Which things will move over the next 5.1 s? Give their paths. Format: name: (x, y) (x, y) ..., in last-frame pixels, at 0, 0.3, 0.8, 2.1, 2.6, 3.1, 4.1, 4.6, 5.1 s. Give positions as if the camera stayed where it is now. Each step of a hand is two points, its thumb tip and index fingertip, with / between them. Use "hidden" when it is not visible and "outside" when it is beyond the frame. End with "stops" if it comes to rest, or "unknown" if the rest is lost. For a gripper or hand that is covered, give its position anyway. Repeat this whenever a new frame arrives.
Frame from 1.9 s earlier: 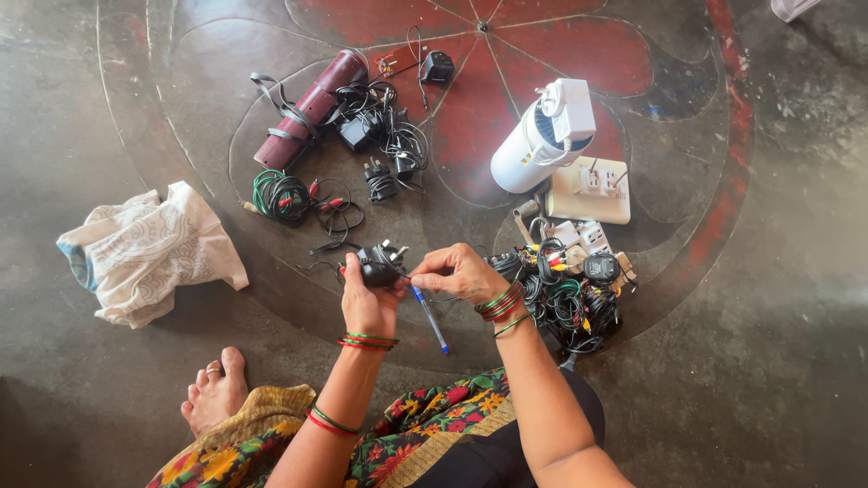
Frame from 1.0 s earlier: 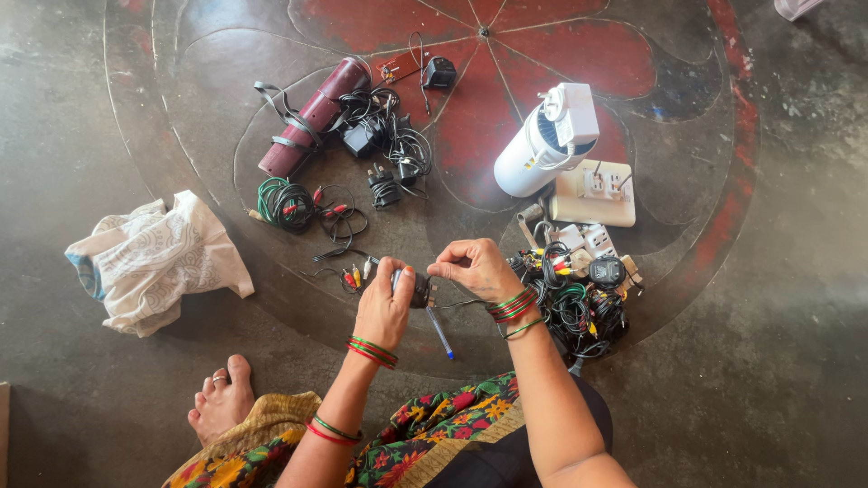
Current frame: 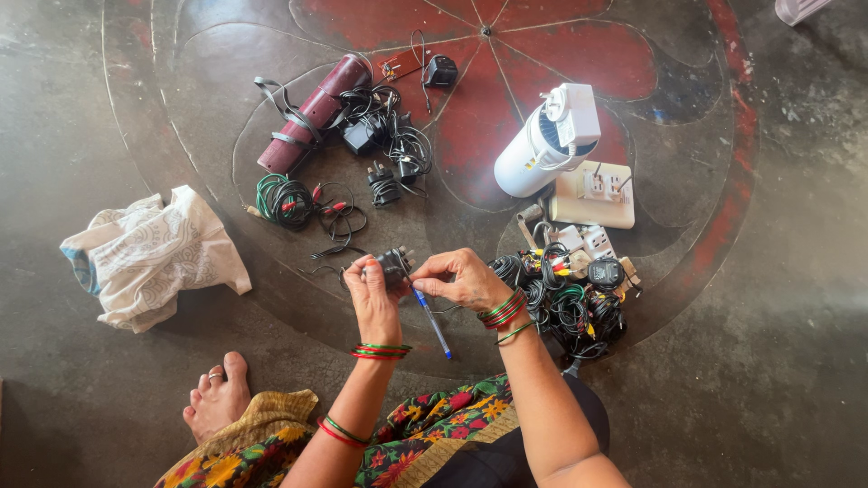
black power adapter with cord: (391, 267) (390, 273) (405, 284) (391, 271) (402, 282) (417, 287) (381, 275) (409, 287) (412, 287)
left hand: (369, 265)/(373, 259) (358, 263)/(384, 260) (380, 258)/(401, 270) (358, 263)/(383, 265) (376, 257)/(398, 269) (404, 270)/(399, 274) (345, 266)/(380, 268) (383, 264)/(405, 276) (397, 268)/(393, 273)
right hand: (418, 287)/(413, 285) (422, 289)/(426, 294) (443, 268)/(447, 264) (422, 292)/(420, 293) (448, 248)/(446, 252) (432, 264)/(431, 263) (420, 295)/(420, 294) (444, 248)/(445, 249) (429, 269)/(427, 267)

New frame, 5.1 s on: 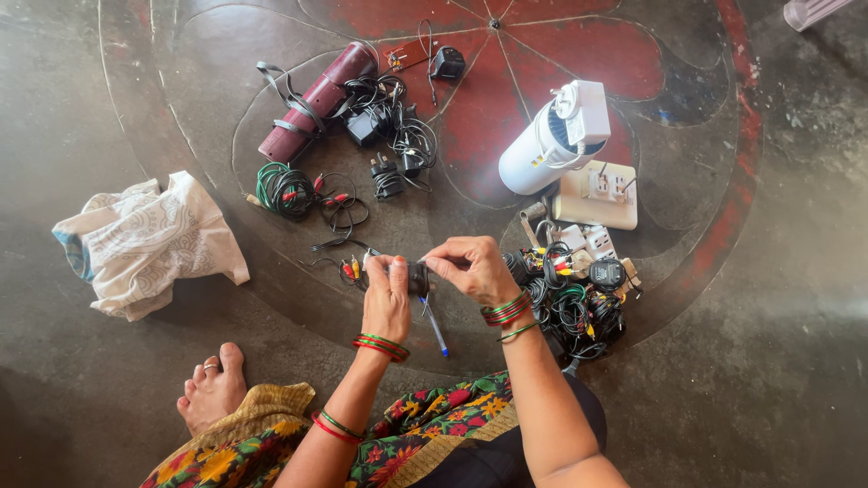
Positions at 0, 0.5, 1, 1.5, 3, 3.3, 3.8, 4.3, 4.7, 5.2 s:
black power adapter with cord: (412, 279) (386, 265) (386, 269) (413, 285) (377, 270) (373, 273) (394, 293) (403, 294) (403, 283) (389, 282)
left hand: (397, 260)/(392, 264) (359, 259)/(366, 262) (352, 252)/(387, 263) (390, 260)/(404, 271) (343, 257)/(389, 263) (344, 254)/(382, 265) (378, 259)/(407, 277) (356, 253)/(403, 278) (374, 259)/(400, 267) (365, 256)/(406, 270)
right hand: (430, 263)/(429, 260) (415, 297)/(413, 291) (428, 278)/(429, 276) (443, 250)/(446, 248) (414, 295)/(413, 288) (431, 263)/(429, 262) (424, 267)/(423, 263) (418, 274)/(419, 271) (419, 263)/(420, 260) (417, 287)/(421, 278)

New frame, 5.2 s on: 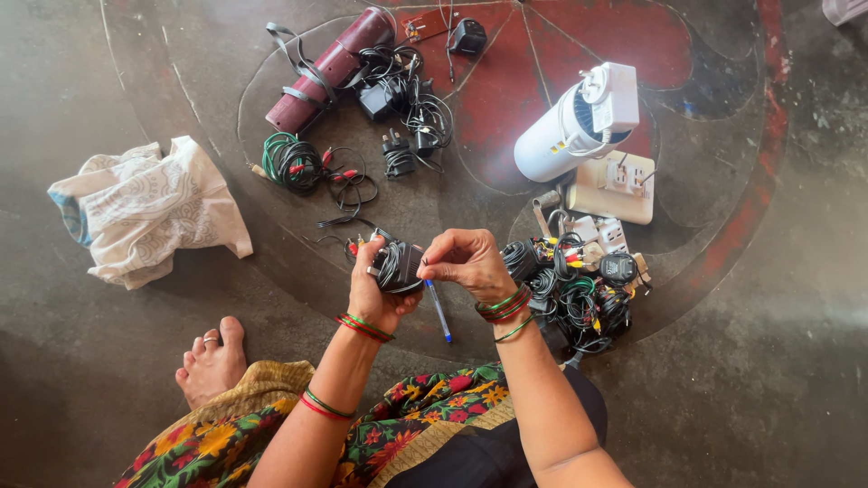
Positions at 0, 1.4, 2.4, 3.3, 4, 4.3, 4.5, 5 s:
left hand: (375, 237)/(416, 254) (374, 242)/(396, 247) (381, 244)/(377, 235) (387, 242)/(378, 236) (380, 238)/(378, 243) (373, 230)/(390, 234) (385, 230)/(401, 234) (403, 243)/(407, 229)
right hand: (427, 273)/(432, 264) (425, 256)/(424, 256) (422, 253)/(417, 237) (420, 277)/(421, 268) (414, 268)/(409, 262) (422, 246)/(421, 241) (428, 238)/(428, 233) (436, 230)/(435, 227)

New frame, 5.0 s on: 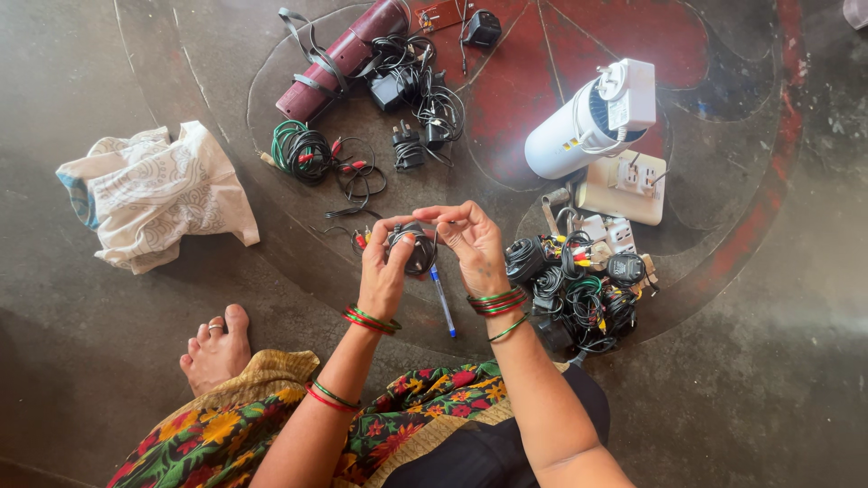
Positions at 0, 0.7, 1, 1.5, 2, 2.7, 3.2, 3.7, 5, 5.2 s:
black power adapter with cord: (412, 249) (394, 251) (371, 240) (410, 259) (397, 250) (397, 247) (391, 248) (396, 244) (400, 262) (402, 262)
left hand: (408, 236)/(412, 223) (374, 231)/(391, 223) (343, 231)/(362, 214) (401, 233)/(422, 232) (362, 220)/(384, 220) (371, 228)/(397, 213) (358, 225)/(385, 221) (386, 243)/(384, 216) (384, 254)/(388, 232) (390, 251)/(383, 228)
right hand: (442, 224)/(441, 221) (436, 226)/(435, 226) (433, 224)/(434, 227) (436, 229)/(442, 229) (436, 233)/(436, 231) (418, 247)/(419, 238) (412, 248)/(418, 231) (417, 238)/(413, 225) (417, 257)/(402, 233) (417, 263)/(400, 233)

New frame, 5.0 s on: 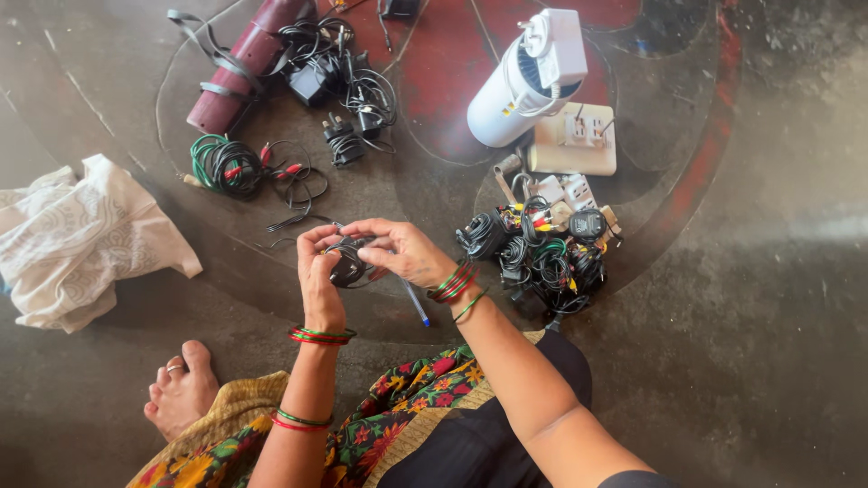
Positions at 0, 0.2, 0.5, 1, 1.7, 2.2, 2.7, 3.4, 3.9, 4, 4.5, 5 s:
black power adapter with cord: (350, 260) (352, 259) (367, 234) (372, 228) (348, 224) (343, 230) (344, 234) (349, 236) (357, 233) (357, 234) (361, 235) (358, 242)
left hand: (332, 255)/(332, 232) (338, 251)/(327, 228) (336, 241)/(332, 220) (375, 244)/(352, 208) (362, 242)/(330, 206) (374, 242)/(320, 221) (370, 243)/(327, 225) (371, 249)/(338, 219) (377, 247)/(347, 212) (379, 244)/(348, 211) (386, 250)/(357, 209) (381, 251)/(356, 216)
right hand: (363, 253)/(345, 231) (365, 259)/(343, 231) (383, 234)/(375, 215) (391, 223)/(371, 206) (396, 198)/(387, 200) (371, 222)/(372, 219) (370, 228)/(363, 216) (374, 222)/(371, 215) (381, 219)/(379, 212) (382, 219)/(379, 212) (386, 221)/(381, 213) (374, 226)/(370, 218)

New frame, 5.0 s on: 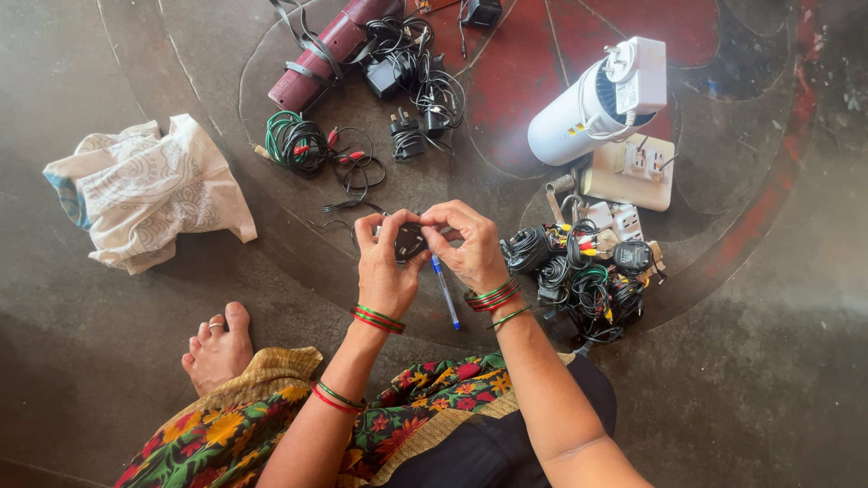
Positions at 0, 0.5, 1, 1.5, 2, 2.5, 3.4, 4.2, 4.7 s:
black power adapter with cord: (408, 241) (414, 237) (412, 240) (416, 235) (422, 229) (413, 238) (415, 243) (387, 221) (392, 221)
left hand: (427, 254)/(411, 216) (432, 255)/(410, 212) (432, 258)/(409, 216) (425, 257)/(408, 214) (407, 244)/(407, 211) (397, 237)/(398, 219) (402, 240)/(401, 225) (357, 219)/(390, 215) (372, 225)/(392, 218)
right hand: (426, 229)/(424, 220) (434, 226)/(432, 223) (436, 225)/(437, 207) (440, 225)/(425, 205) (446, 222)/(430, 202) (433, 231)/(422, 210) (432, 239)/(421, 217) (438, 220)/(428, 224) (429, 224)/(431, 225)

